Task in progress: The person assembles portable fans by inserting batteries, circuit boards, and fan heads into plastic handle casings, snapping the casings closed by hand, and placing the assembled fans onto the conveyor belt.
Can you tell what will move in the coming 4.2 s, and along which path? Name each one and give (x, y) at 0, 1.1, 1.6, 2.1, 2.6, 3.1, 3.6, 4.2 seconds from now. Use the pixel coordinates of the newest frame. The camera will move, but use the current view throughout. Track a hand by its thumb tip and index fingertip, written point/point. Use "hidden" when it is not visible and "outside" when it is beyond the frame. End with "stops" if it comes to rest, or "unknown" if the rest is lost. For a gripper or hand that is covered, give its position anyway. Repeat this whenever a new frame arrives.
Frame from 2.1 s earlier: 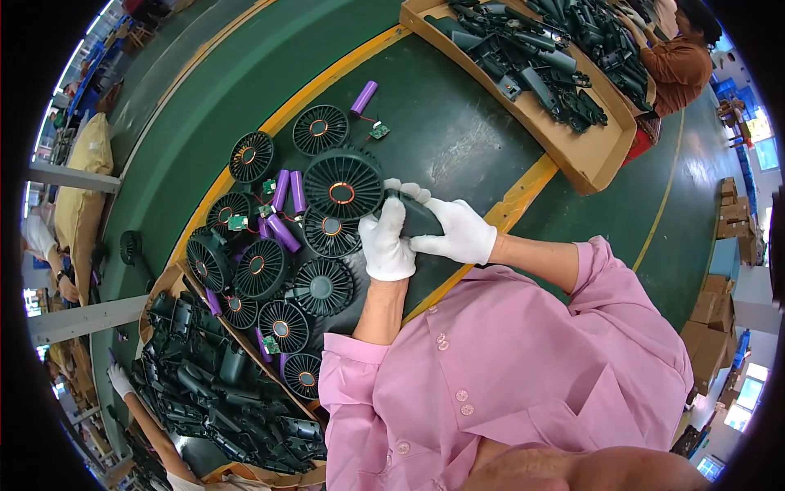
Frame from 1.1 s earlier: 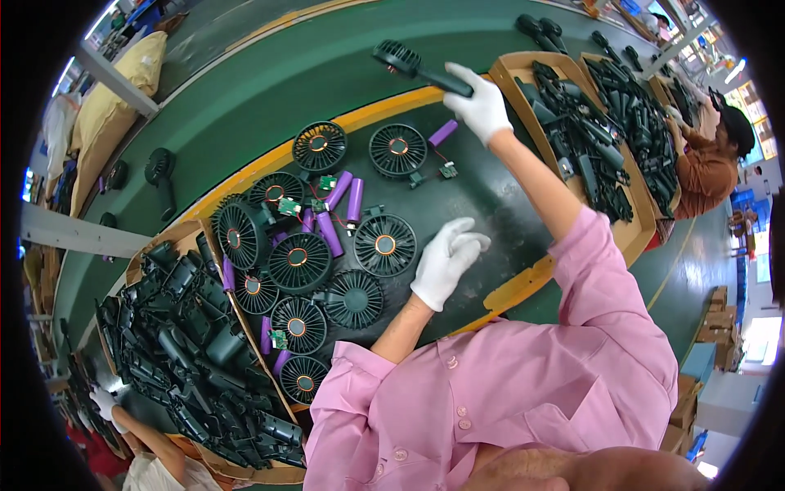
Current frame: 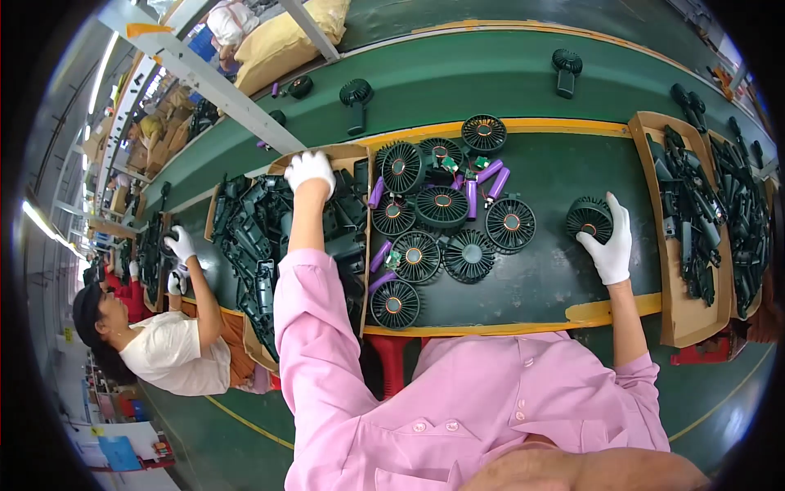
round fan head with copper ring: (589, 221) (624, 229) (598, 221) (585, 203) (561, 200) (568, 197) (586, 220) (584, 224)
dark green handle casing half: hidden (563, 255) (559, 278) (554, 269) (558, 272) (558, 270) (555, 281) (565, 286)
purple battery with wired circuit board: hidden (573, 282) (587, 270) (587, 286) hidden hidden hidden (591, 279)
left hand: (325, 165)/(323, 155) (572, 223)/(577, 219) (579, 252)/(580, 262) (571, 239)/(575, 246) (564, 234)/(570, 242) (568, 231)/(571, 240) (578, 247)/(580, 260) (576, 243)/(584, 266)
right hand: (586, 235)/(609, 194) (628, 232)/(632, 205) (602, 223)/(604, 205) (583, 258)/(571, 276) (571, 262)/(583, 273) (572, 304)/(575, 275) (584, 292)/(574, 279) (588, 272)/(584, 256)

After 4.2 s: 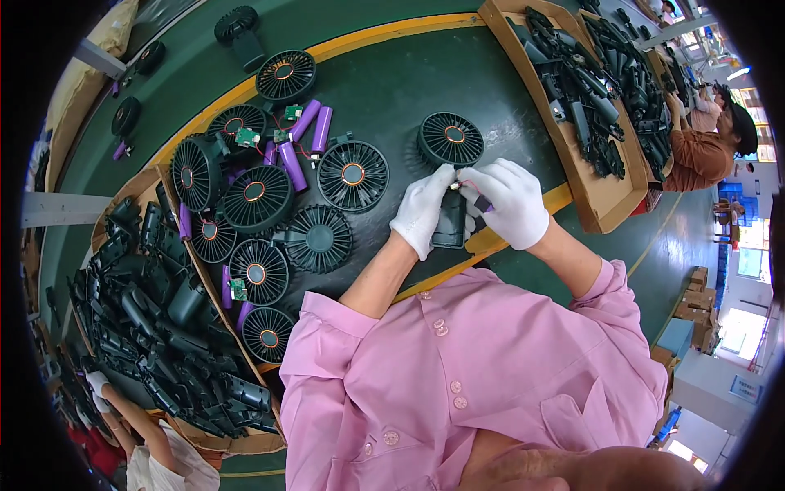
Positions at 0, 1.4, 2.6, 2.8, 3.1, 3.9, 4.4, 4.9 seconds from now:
round fan head with copper ring: (450, 139) (450, 140) (431, 135) stops
dark green handle casing half: (450, 218) (456, 219) (449, 212) (453, 207) (452, 217) (447, 213) (446, 205) (443, 203)
purple battery with wired circuit board: (483, 203) hidden (457, 205) (455, 203) (459, 224) (449, 225) (447, 207) (448, 208)
left hand: (446, 164)/(465, 185) (461, 213)/(464, 192) (449, 172)/(456, 174) (450, 173)/(456, 175) (453, 175)/(458, 175) (450, 169)/(453, 171) (418, 153)/(457, 170) (398, 155)/(453, 169)
right hand: (474, 193)/(463, 178) (470, 207)/(454, 180) (460, 236)/(461, 221) (452, 233)/(454, 218) (455, 245)/(462, 208) (458, 245)/(469, 226) (478, 213)/(486, 212) (458, 224)/(443, 199)

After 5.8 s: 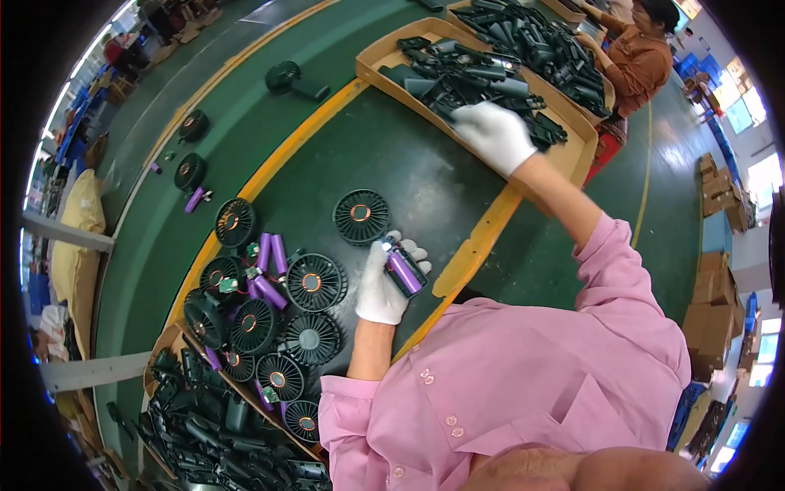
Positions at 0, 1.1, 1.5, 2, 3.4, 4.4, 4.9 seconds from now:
round fan head with copper ring: (362, 216) (353, 221) (352, 218) (355, 214) (353, 245) (339, 249) (336, 241)
dark green handle cover: hidden (406, 235) (411, 225) (400, 254) (407, 260) (399, 261) (398, 262)
left hand: (376, 241)/(398, 237) (376, 243)/(396, 234) (376, 241)/(392, 231) (348, 244)/(394, 224) (398, 256)/(387, 235) (386, 261)/(380, 237) (375, 258)/(382, 236)
right hand: (461, 139)/(457, 122) (423, 249)/(407, 224) (416, 258)/(411, 245) (410, 275)/(391, 227) (396, 279)/(385, 230) (393, 282)/(379, 234) (392, 277)/(381, 244)

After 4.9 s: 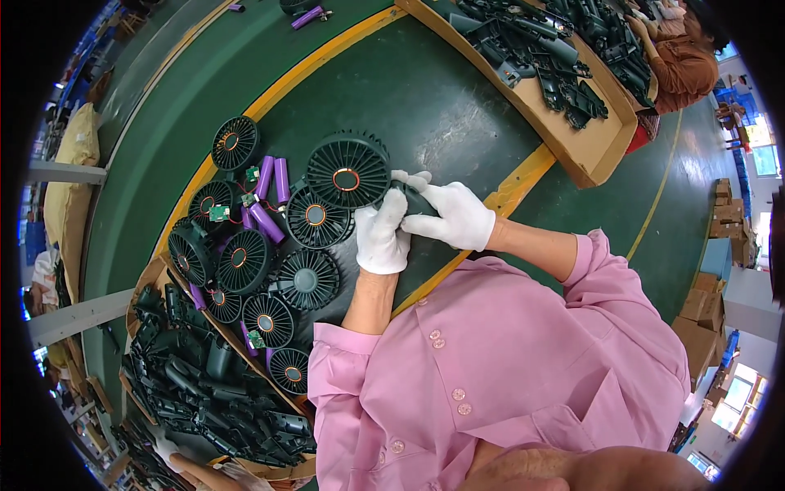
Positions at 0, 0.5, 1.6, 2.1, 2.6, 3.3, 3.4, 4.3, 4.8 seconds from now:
round fan head with copper ring: (348, 171) (343, 155) (358, 154) (430, 199) (406, 193) (336, 194) (346, 192) (328, 160) (305, 150)
dark green handle casing half: hidden (421, 208) (426, 202) hidden hidden (398, 209) (396, 214) hidden hidden
dark green handle cover: (417, 204) (412, 202) hidden hidden hidden (449, 211) (462, 218) (406, 208) (360, 188)
left hand: (393, 195)/(402, 172) (390, 196)/(401, 168) (373, 181)/(413, 166) (453, 220)/(421, 165) (458, 202)/(442, 182) (343, 214)/(355, 173) (341, 219)/(355, 174) (389, 195)/(379, 172) (398, 189)/(378, 162)
right hand: (408, 220)/(398, 181) (433, 194)/(413, 213) (438, 203)/(431, 218) (438, 157)/(418, 165) (399, 146)/(389, 159) (451, 190)/(432, 178) (430, 220)/(422, 188) (421, 242)/(412, 213) (409, 209)/(401, 169)

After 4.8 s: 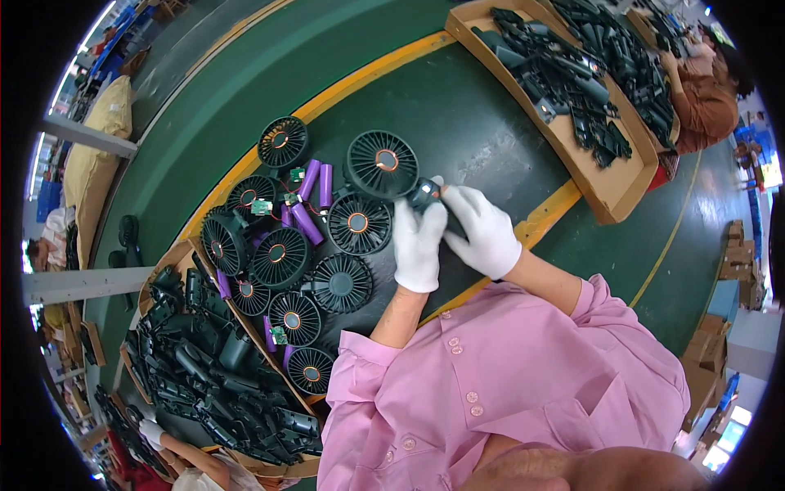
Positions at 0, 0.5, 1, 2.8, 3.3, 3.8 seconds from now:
round fan head with copper ring: (383, 163) (384, 3) stops
dark green handle cover: (435, 205) (399, 30) stops
round fan head with copper ring: (358, 222) (358, 222) (401, 211) (461, 177) (451, 164) (414, 166)
purple battery with wired circuit board: (325, 185) (325, 185) (324, 196) (454, 278) (464, 275) (453, 265)
dark green handle casing half: hidden hidden hidden (428, 212) (445, 241) (430, 250)
left hand: (439, 210)/(422, 182) (470, 217)/(464, 198) (486, 245)/(481, 228) (418, 188)/(434, 179) (458, 219)/(464, 209) (430, 208)/(441, 208)
right hand: (446, 230)/(443, 192) (346, 57)/(355, 57) (410, 217)/(387, 159) (459, 183)/(460, 121) (452, 153)/(439, 120) (447, 209)/(446, 225)

